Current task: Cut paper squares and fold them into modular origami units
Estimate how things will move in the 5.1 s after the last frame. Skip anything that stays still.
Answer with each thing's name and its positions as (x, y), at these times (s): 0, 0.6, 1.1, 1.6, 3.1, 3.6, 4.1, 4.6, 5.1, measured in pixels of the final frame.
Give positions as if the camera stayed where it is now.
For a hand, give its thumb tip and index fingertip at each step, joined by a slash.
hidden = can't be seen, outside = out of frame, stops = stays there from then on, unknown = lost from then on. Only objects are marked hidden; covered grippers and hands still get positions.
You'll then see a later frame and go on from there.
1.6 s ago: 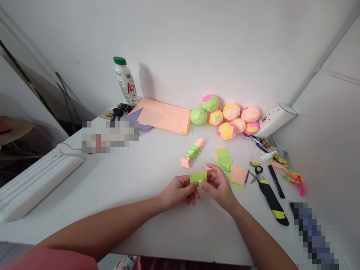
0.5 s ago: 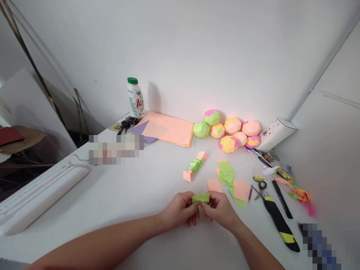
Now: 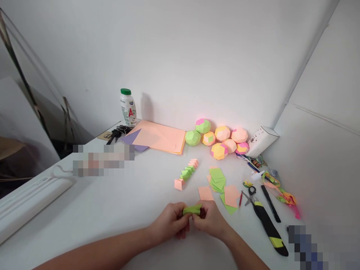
green paper square: (192, 210) (192, 208) (190, 206) (199, 199) (196, 211) stops
left hand: (191, 216)/(188, 221) (193, 212)/(188, 218) (193, 211)/(189, 215) (190, 203)/(184, 208) (193, 207)/(188, 209) (190, 214)/(197, 202) (193, 213)/(198, 207) (192, 214)/(198, 212) (191, 213)/(196, 217)
right hand: (195, 218)/(197, 219) (203, 215)/(204, 215) (190, 214)/(189, 216) (200, 207)/(201, 208) (192, 207)/(199, 206) (193, 210)/(197, 216) (194, 209)/(197, 210) stops

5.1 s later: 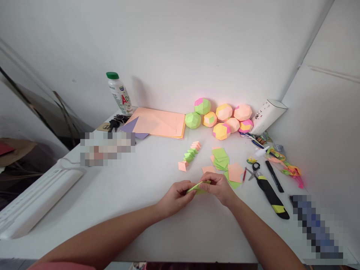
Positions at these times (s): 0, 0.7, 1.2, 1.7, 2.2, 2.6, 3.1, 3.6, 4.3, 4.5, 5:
green paper square: (198, 187) (197, 187) (201, 186) (196, 186) (198, 191) (199, 192) (200, 191) (199, 196) (198, 196) (197, 197) (199, 192)
left hand: (196, 190)/(201, 193) (198, 190)/(194, 199) (197, 187)/(197, 188) (198, 187)/(198, 189) (196, 184)/(194, 185) (195, 183)/(192, 187) (188, 179)/(185, 183) (196, 188)/(193, 191) (196, 189)/(192, 192) (196, 191)/(192, 193) (193, 181)/(191, 187)
right hand: (199, 185)/(201, 186) (200, 184)/(201, 188) (204, 177)/(205, 181) (199, 184)/(199, 183) (199, 184)/(196, 185) (199, 184)/(197, 187) (200, 184)/(198, 186) (196, 189)/(196, 192) (197, 190)/(196, 192) (199, 191)/(200, 193) (200, 184)/(200, 189)

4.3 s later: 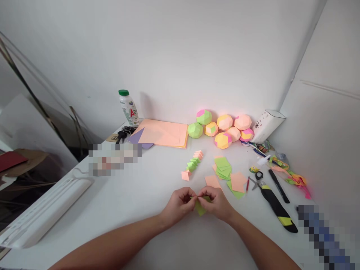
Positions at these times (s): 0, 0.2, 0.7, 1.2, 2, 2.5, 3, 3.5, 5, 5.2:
green paper square: (201, 206) (200, 207) (201, 202) (200, 196) (196, 196) (197, 197) (197, 200) (196, 201) stops
left hand: (199, 198)/(195, 202) (199, 200)/(195, 203) (196, 191)/(193, 196) (194, 188)/(192, 184) (195, 196)/(199, 187) (198, 194)/(200, 196) (199, 196)/(200, 201) (200, 198)/(201, 203) stops
right hand: (200, 200)/(199, 202) (202, 201)/(203, 203) (202, 193)/(202, 199) (204, 187)/(201, 195) (200, 195)/(204, 199) (202, 194)/(206, 195) (201, 195)/(203, 195) (202, 195)/(206, 195) (205, 192)/(207, 196) (203, 194)/(201, 192)

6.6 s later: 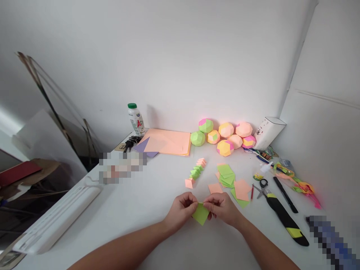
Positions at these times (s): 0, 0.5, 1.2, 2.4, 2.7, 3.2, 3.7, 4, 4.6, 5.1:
green paper square: (201, 213) (201, 215) (200, 212) (202, 203) (202, 207) (200, 206) (202, 197) (202, 194) (199, 202) (201, 197)
left hand: (200, 203)/(194, 207) (202, 204)/(200, 206) (199, 205)/(195, 207) (200, 197)/(200, 198) (199, 198)/(200, 198) (200, 200)/(198, 188) (200, 199)/(196, 197) (193, 189)/(197, 204) (200, 198)/(200, 196) (204, 205)/(204, 207)
right hand: (203, 204)/(203, 209) (203, 205)/(203, 210) (210, 199)/(209, 201) (206, 197)/(205, 194) (205, 200)/(203, 195) (203, 205)/(204, 205) (205, 199)/(207, 200) (212, 198)/(208, 200) (202, 207)/(200, 211) (203, 203)/(205, 205)

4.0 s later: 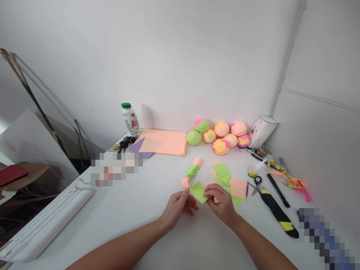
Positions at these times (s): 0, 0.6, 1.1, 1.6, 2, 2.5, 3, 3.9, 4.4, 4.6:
green paper square: (199, 193) (195, 200) (197, 196) (197, 196) (197, 195) (196, 196) (196, 197) (194, 196) (201, 191) (197, 195)
left hand: (190, 188)/(193, 203) (196, 196)/(196, 194) (200, 203)/(200, 205) (200, 200)/(200, 204) (199, 200)/(198, 206) (198, 199)/(198, 203) (200, 201)/(199, 207) (198, 201)/(193, 207) (196, 198)/(192, 201) (197, 200)/(188, 199)
right hand: (209, 196)/(204, 198) (199, 206)/(196, 209) (199, 201)/(201, 203) (200, 200)/(201, 205) (200, 200)/(201, 201) (200, 198)/(204, 204) (200, 198)/(205, 206) (208, 195)/(209, 197) (203, 195)/(206, 200) (200, 200)/(203, 204)

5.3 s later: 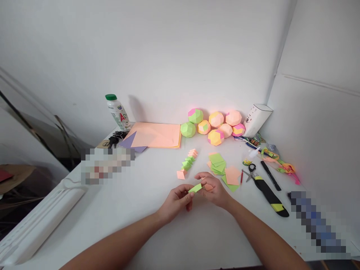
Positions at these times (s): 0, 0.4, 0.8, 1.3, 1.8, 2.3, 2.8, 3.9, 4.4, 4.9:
green paper square: (195, 189) (197, 201) (194, 198) (193, 194) (192, 194) (192, 195) (193, 194) (198, 199) stops
left hand: (195, 192)/(196, 192) (195, 196)/(191, 192) (195, 198)/(201, 190) (194, 194)/(199, 188) (194, 194)/(200, 192) (194, 196)/(202, 193) (195, 194)/(196, 196) (195, 192)/(194, 197) (188, 189)/(187, 198) (194, 194)/(193, 197)
right hand: (198, 189)/(200, 190) (196, 196)/(204, 198) (196, 199)/(204, 199) (197, 197)/(202, 197) (197, 193)/(199, 191) (197, 192)/(199, 192) (198, 190)/(200, 189) (197, 192)/(195, 195) stops

